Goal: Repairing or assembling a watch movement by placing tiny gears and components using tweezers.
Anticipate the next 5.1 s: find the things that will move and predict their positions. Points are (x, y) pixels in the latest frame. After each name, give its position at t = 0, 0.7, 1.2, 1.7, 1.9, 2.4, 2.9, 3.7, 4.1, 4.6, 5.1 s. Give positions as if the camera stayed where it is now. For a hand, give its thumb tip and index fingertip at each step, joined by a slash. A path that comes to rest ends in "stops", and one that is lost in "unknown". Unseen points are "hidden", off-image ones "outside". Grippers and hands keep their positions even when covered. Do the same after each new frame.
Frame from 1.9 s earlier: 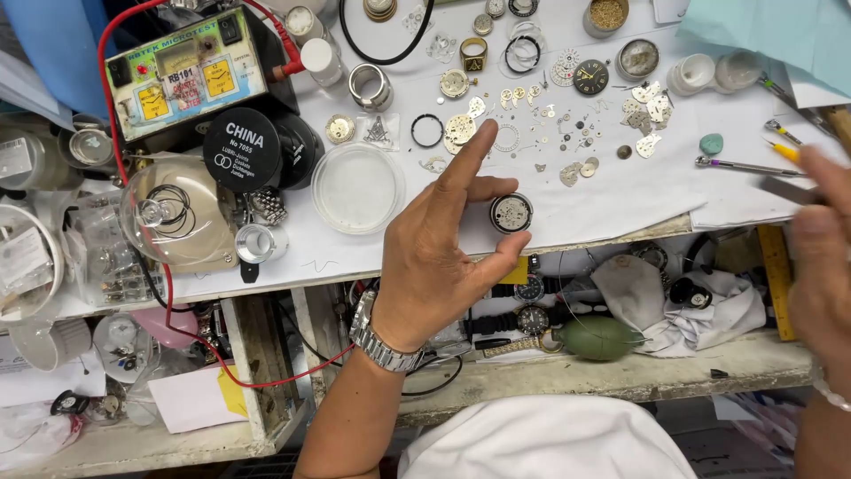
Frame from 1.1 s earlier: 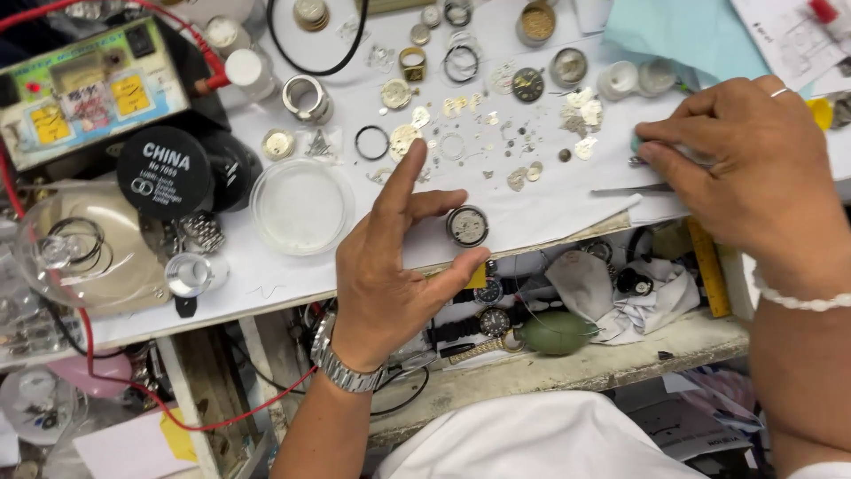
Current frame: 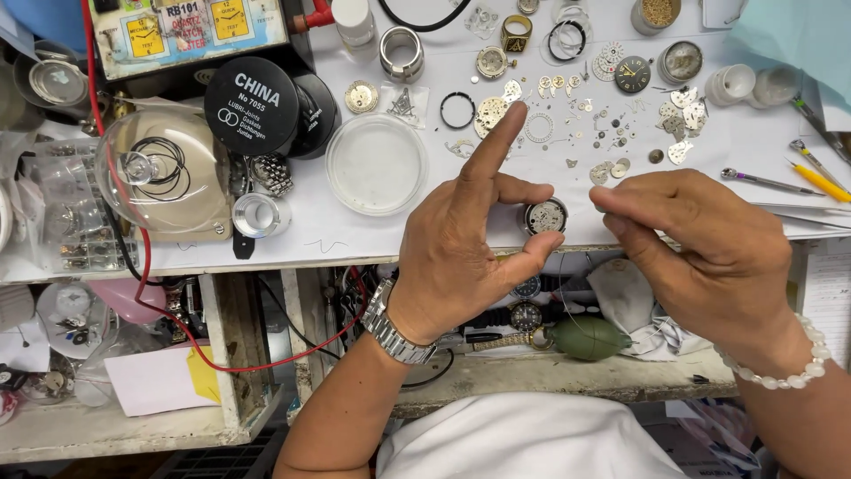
round watch movement with black rim: (545, 217) (539, 218) (544, 214) (542, 214) (539, 214) (533, 208) stops
left hand: (560, 231)/(514, 124) (551, 234)/(521, 138) (556, 239)/(519, 132) (558, 231)/(509, 119) (555, 231)/(513, 121) (551, 239)/(504, 121) (546, 225)/(505, 130) (543, 228)/(514, 137) stops
right hand: (605, 214)/(609, 189) (583, 208)/(564, 201) (609, 199)/(601, 190) (583, 215)/(564, 202) (575, 218)/(558, 204) (611, 198)/(605, 189) (574, 209)/(553, 199) (567, 216)/(555, 203) (573, 211)/(559, 199) (576, 201)/(557, 193) (564, 205)/(551, 193)

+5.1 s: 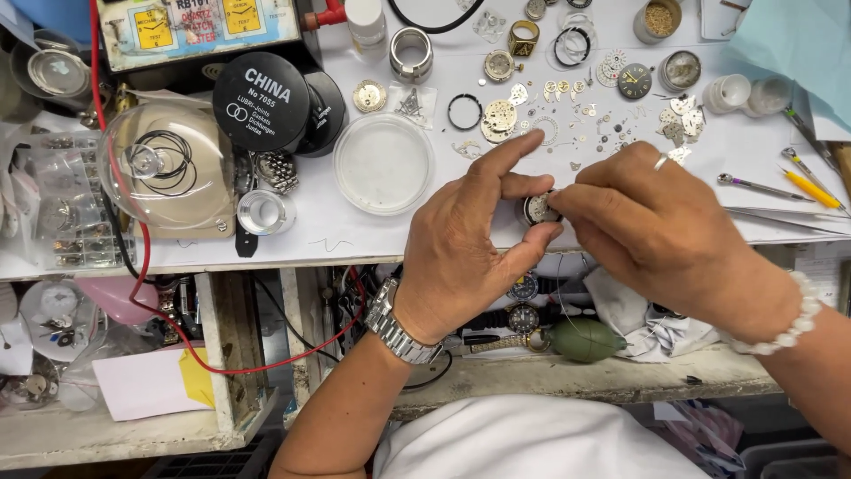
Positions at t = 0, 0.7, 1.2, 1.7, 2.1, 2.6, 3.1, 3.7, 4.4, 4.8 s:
green cleaning putty: hidden hidden hidden (585, 199) hidden hidden hidden (577, 171) hidden hidden
left hand: (552, 225)/(528, 141) (557, 226)/(527, 136) (557, 226)/(529, 146) (561, 239)/(493, 105) (551, 221)/(523, 141) (550, 224)/(526, 149) (555, 223)/(518, 130) (544, 228)/(515, 120) (567, 226)/(503, 114) (557, 222)/(515, 119)
right hand: (573, 205)/(561, 193) (581, 207)/(568, 198) (580, 201)/(565, 193) (597, 190)/(583, 188) (572, 200)/(562, 191) (581, 201)/(559, 198) (574, 208)/(560, 195) (587, 176)/(576, 172) (584, 191)/(569, 182) (582, 192)/(568, 185)

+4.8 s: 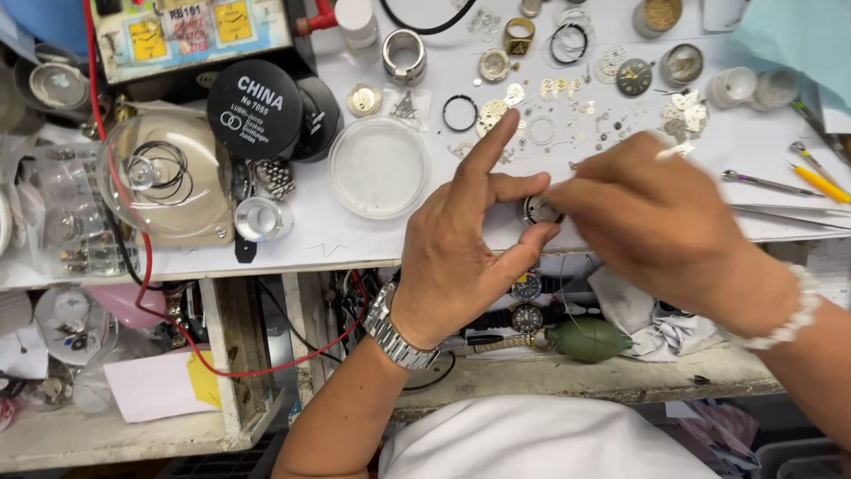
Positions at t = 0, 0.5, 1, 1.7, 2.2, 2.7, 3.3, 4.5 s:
round watch movement with black rim: (541, 209) (543, 203) (551, 202) (547, 202) (549, 202) (558, 205) (546, 210) (546, 212)
green cleaning putty: hidden hidden (568, 180) (651, 176) (716, 172) (657, 186) (592, 201) hidden
left hand: (555, 224)/(509, 121) (559, 220)/(492, 115) (553, 218)/(513, 122) (549, 220)/(529, 139) (581, 241)/(508, 122) (561, 225)/(516, 120) (559, 229)/(519, 127) (551, 233)/(529, 137)
right hand: (581, 193)/(566, 186) (578, 190)/(567, 179) (581, 188)/(574, 177) (604, 183)/(587, 177) (718, 168)/(720, 165) (675, 204)/(669, 201) (597, 207)/(593, 189) (585, 198)/(571, 192)

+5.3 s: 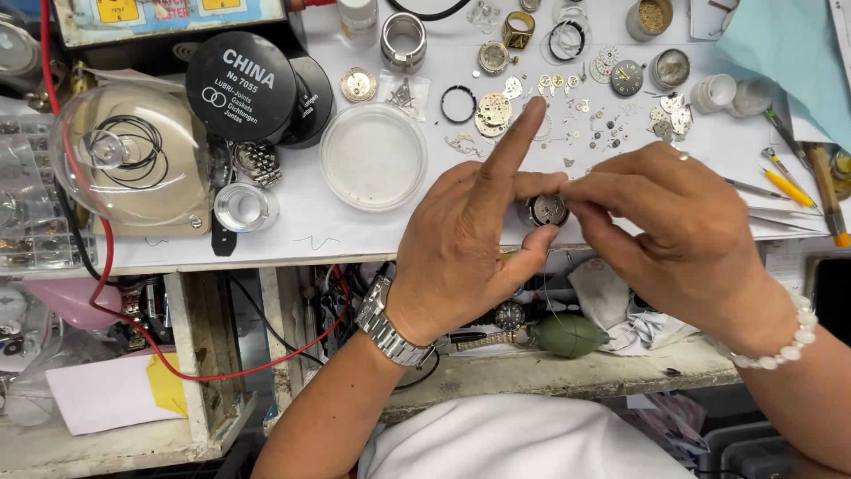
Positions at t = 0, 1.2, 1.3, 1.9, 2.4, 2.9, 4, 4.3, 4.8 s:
round watch movement with black rim: (547, 209) (549, 206) (549, 206) (560, 206) (560, 206) (560, 206) (555, 202) (554, 201) (549, 192)
steel tweezers: (785, 222) (785, 222) (779, 221) (746, 215) (720, 210) (725, 215) (751, 215) stops
green cleaning putty: hidden (578, 213) (616, 190) (638, 194) (659, 210) stops
left hand: (554, 225)/(528, 120) (564, 227)/(540, 137) (568, 230)/(535, 130) (591, 238)/(540, 125) (607, 244)/(568, 108) (610, 232)/(566, 95) (572, 223)/(564, 124) (570, 223)/(565, 127) (568, 216)/(547, 123)
right hand: (576, 199)/(572, 189) (588, 220)/(583, 209) (626, 198)/(621, 188) (651, 193)/(662, 185) (725, 214)/(735, 191) (751, 222)/(754, 196) (697, 204)/(667, 204) (685, 204)/(656, 204) (729, 212)/(681, 202)

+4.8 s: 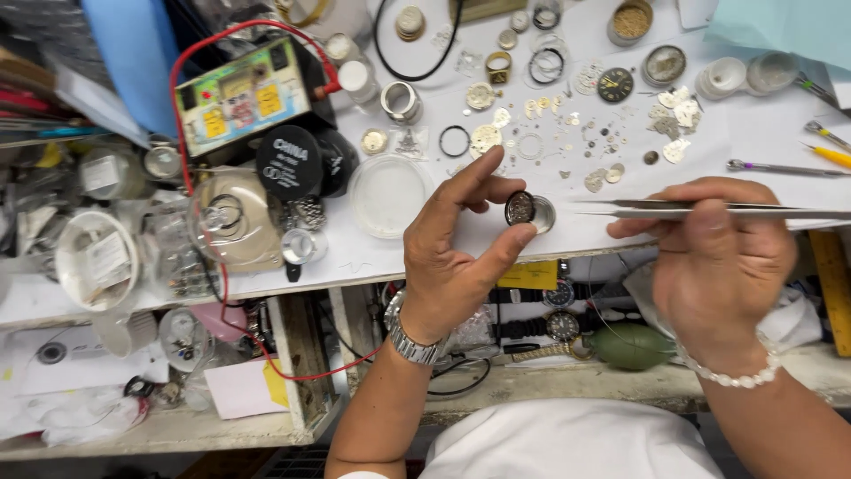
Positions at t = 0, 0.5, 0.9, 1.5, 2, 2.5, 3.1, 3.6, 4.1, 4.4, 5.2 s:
round watch movement with black rim: (520, 209) (520, 307) (518, 310) (517, 316) (521, 321) (512, 276) (540, 218) stops
steel tweezers: (711, 209) (664, 302) (671, 333) (674, 339) (680, 342) (752, 286) (789, 282) (771, 268) (763, 283) (666, 300) (645, 286)
left hand: (528, 229)/(490, 157) (493, 300)/(538, 290) (491, 303)/(539, 295) (495, 309)/(540, 303) (500, 317)/(545, 310) (530, 296)/(496, 232) (557, 238)/(510, 147) (554, 239)/(505, 150) (571, 241)/(487, 143) (566, 230)/(485, 149) (563, 243)/(480, 147)
right hand: (705, 208)/(670, 201) (632, 302)/(623, 280) (618, 321)/(596, 305) (615, 327)/(595, 313) (622, 329)/(602, 318) (735, 282)/(723, 263) (746, 273)/(739, 254) (736, 261)/(728, 244) (712, 268)/(710, 235) (609, 265)/(607, 246) (600, 252)/(595, 236)

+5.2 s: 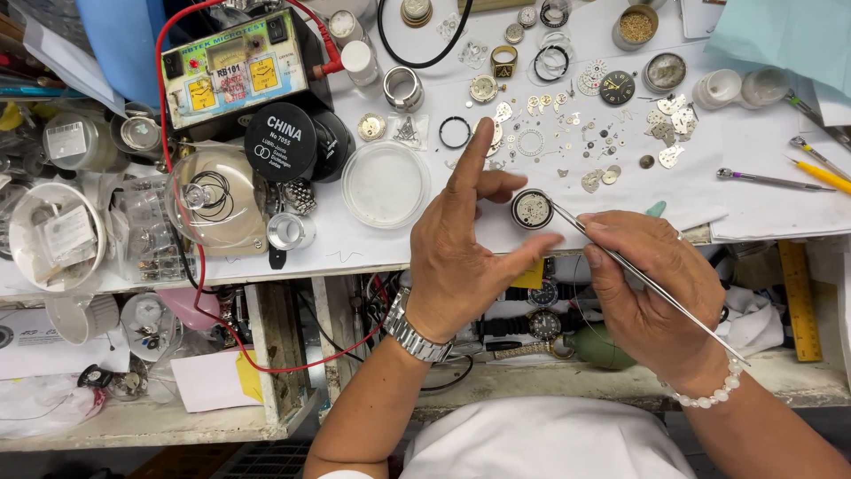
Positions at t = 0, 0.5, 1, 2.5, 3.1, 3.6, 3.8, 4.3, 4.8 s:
steel tweezers: (646, 281) (651, 287) (730, 268) (612, 211) (586, 194) (593, 197) (591, 197) (619, 200) (686, 253)
left hand: (560, 237)/(485, 132) (548, 221)/(487, 135) (560, 221)/(527, 132) (547, 213)/(504, 212) (548, 214)/(503, 208) (548, 215)/(504, 210) (548, 216)/(505, 211) (542, 215)/(502, 205) (536, 221)/(501, 206)
right hand: (597, 247)/(593, 230) (600, 254)/(598, 234) (699, 244)/(720, 218) (590, 191)/(595, 172) (568, 170)/(567, 163) (571, 171)/(573, 166) (571, 172)/(571, 167) (592, 175)/(598, 176) (652, 251)/(659, 232)

